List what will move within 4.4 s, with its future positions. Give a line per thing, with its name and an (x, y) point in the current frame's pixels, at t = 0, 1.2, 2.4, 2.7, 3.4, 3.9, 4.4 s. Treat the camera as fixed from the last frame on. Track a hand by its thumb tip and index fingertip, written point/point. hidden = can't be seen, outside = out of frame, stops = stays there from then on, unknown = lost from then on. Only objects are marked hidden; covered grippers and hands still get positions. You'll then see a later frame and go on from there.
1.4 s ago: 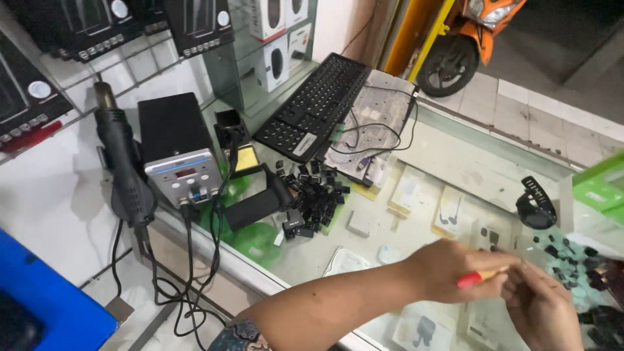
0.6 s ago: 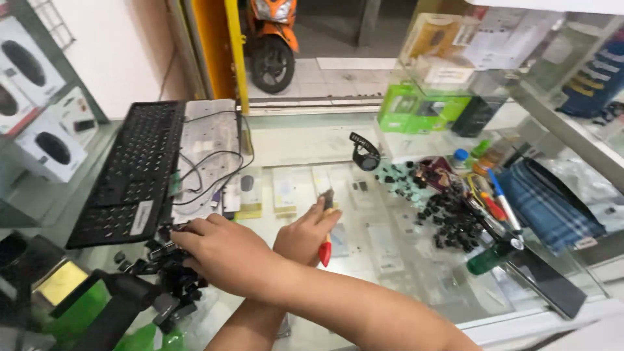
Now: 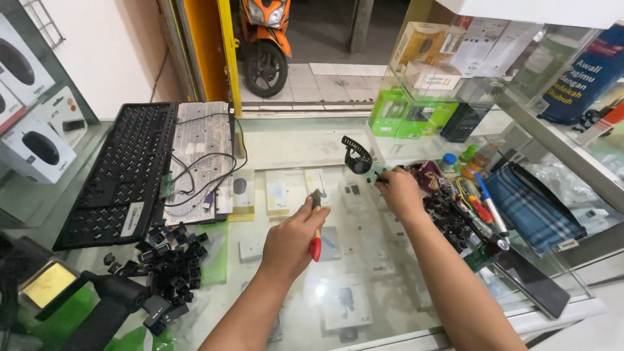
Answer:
black keycap: (381, 179) (339, 210) (348, 202) stops
left hand: (320, 225)/(327, 213) (322, 218)/(328, 197) (329, 226)/(332, 206) (329, 225)/(337, 208) (322, 222)/(327, 201) (328, 226)/(337, 207) (327, 225)/(336, 208)
right hand: (379, 185)/(381, 178) (345, 211)/(343, 186) (353, 206)/(361, 168) (355, 205)/(361, 168) (352, 206)/(342, 190) (350, 206)/(341, 195) (351, 206)/(352, 195)

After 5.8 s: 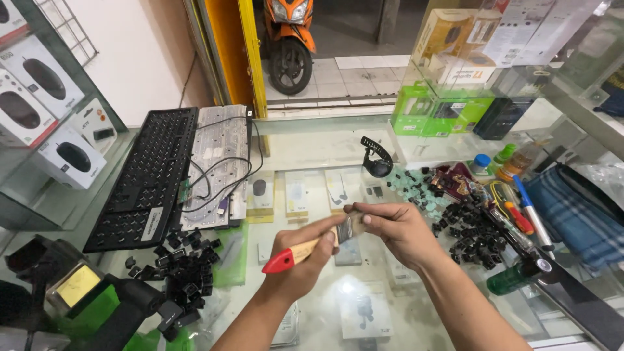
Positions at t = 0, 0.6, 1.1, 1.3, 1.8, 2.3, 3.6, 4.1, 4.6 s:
wooden paintbrush with red handle tip: (312, 246) (306, 219) (333, 232) (326, 213) (323, 229) (326, 231) (327, 238) (329, 241) (331, 242)
black keycap: (355, 211) (360, 218) (183, 244) hidden hidden hidden hidden hidden hidden
left hand: (333, 238)/(345, 221) (312, 214)/(317, 192) (340, 226)/(347, 216) (335, 223)/(339, 210) (327, 228)/(335, 212) (331, 230)/(340, 214) (335, 235)/(343, 222) stops
right hand: (365, 220)/(357, 207) (361, 225)/(355, 213) (198, 253)/(187, 248) (221, 239)/(194, 234) (454, 201)/(450, 191) (439, 192)/(445, 184) unknown

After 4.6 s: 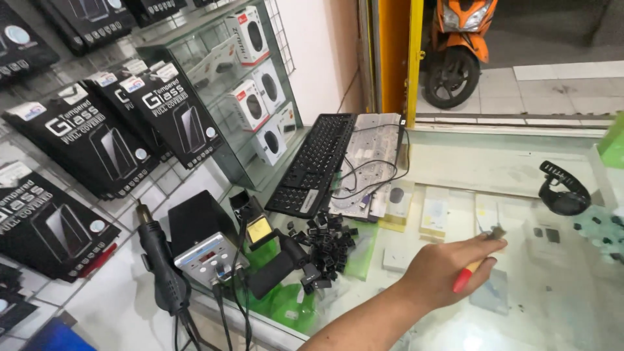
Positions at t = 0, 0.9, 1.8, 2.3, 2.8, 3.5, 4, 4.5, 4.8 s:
wooden paintbrush with red handle tip: (477, 261) (451, 253) (466, 261) (464, 268) (448, 254) (448, 256) (457, 262) (459, 266) (457, 258)
black keycap: hidden (511, 256) (520, 252) (517, 258) (515, 258) (518, 257) (523, 264) (530, 273) (517, 265)
left hand: (485, 259)/(499, 242) (467, 246)/(477, 236) (484, 261)/(490, 238) (485, 267)/(493, 245) (471, 249)/(480, 236) (468, 250)/(477, 234) (480, 262)/(497, 255) (483, 263)/(501, 257) (479, 259)/(492, 249)
right hand: (582, 331)/(569, 287) (516, 261)/(505, 247) (525, 256)/(515, 233) (527, 259)/(515, 253) (521, 265)/(513, 249) (525, 265)/(519, 246) (525, 273)/(510, 245) (525, 273)/(508, 248) (518, 272)/(505, 247)

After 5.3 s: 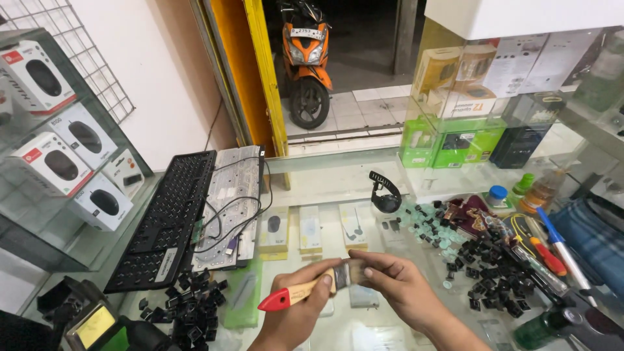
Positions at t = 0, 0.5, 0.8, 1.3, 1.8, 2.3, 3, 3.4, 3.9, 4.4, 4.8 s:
wooden paintbrush with red handle tip: (312, 287) (323, 280) (310, 267) (327, 268) (319, 259) (312, 267) (319, 271) (319, 277) (316, 278) (314, 281) (321, 286)
black keycap: (364, 269) (373, 262) (361, 255) (176, 318) hidden hidden hidden hidden hidden hidden hidden
black keycap: hidden hidden hidden hidden hidden hidden (416, 241) (348, 252) (356, 257) (361, 258) (363, 255)
left hand: (329, 278)/(340, 263) (327, 275)/(338, 256) (318, 264)/(323, 242) (331, 268)/(337, 251) (327, 261)/(329, 240) (322, 262)/(328, 245) (330, 270)/(333, 239) (327, 268)/(336, 252) (325, 271)/(334, 255) (325, 272)/(340, 257) (337, 282)/(350, 265)
right hand: (365, 272)/(351, 253) (370, 267)/(360, 247) (369, 262)/(362, 242) (185, 320)/(174, 319) (274, 287)/(253, 272) (451, 249)/(451, 239) (418, 243)/(410, 238) (352, 249)/(343, 243) (359, 259)/(353, 247) (364, 256)/(355, 255) (372, 252)/(364, 249)

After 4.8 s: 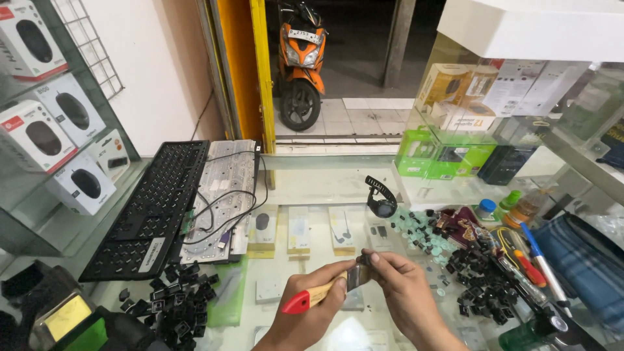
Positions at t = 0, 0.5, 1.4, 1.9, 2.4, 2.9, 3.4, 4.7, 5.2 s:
wooden paintbrush with red handle tip: (327, 288) (317, 287) (320, 292) (313, 287) (310, 280) (310, 284) (312, 291) (351, 245) (341, 259)
black keycap: (364, 258) (365, 264) (369, 263) (372, 265) (365, 267) (366, 262) (367, 263) (224, 326) hidden
left hand: (344, 285)/(356, 268) (328, 272)/(340, 258) (335, 281)/(348, 268) (327, 273)/(339, 257) (322, 268)/(336, 260) (331, 279)/(344, 262) (330, 277)/(340, 258) (357, 280)/(363, 262) (341, 280)/(348, 261)
right hand: (373, 256)/(365, 252) (365, 263)/(359, 259) (372, 263)/(364, 259) (371, 266)/(368, 241) (365, 274)/(373, 232) (374, 263)/(367, 261) (375, 263)/(374, 252) (232, 331)/(225, 319) (217, 300)/(193, 299)

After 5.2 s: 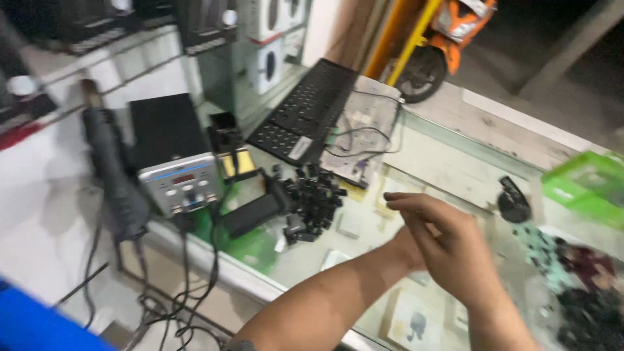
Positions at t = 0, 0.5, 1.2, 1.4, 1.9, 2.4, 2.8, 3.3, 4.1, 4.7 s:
wooden paintbrush with red handle tip: (474, 237) (465, 244) (468, 244) (476, 258) (484, 266) (490, 276) (487, 276) (488, 270) (485, 271) (472, 251)
black keycap: hidden hidden (539, 256) (500, 246) (496, 256) (501, 261) (499, 261) (499, 257) (492, 255) (494, 263)
left hand: (458, 254)/(475, 243) (469, 246)/(482, 238) (480, 248)/(496, 229) (497, 261)/(506, 244) (501, 263)/(514, 245) (495, 276)/(524, 260) (496, 277)/(525, 264) (498, 271)/(514, 257) (504, 274)/(521, 260) (501, 260)/(506, 251)
right hand: (410, 211)/(392, 199) (594, 314)/(590, 307) (540, 263)/(541, 257) (501, 251)/(494, 238) (495, 260)/(493, 241) (503, 260)/(509, 254) (506, 261)/(514, 251) (506, 261)/(510, 238) (498, 262)/(493, 249) (497, 268)/(496, 260)

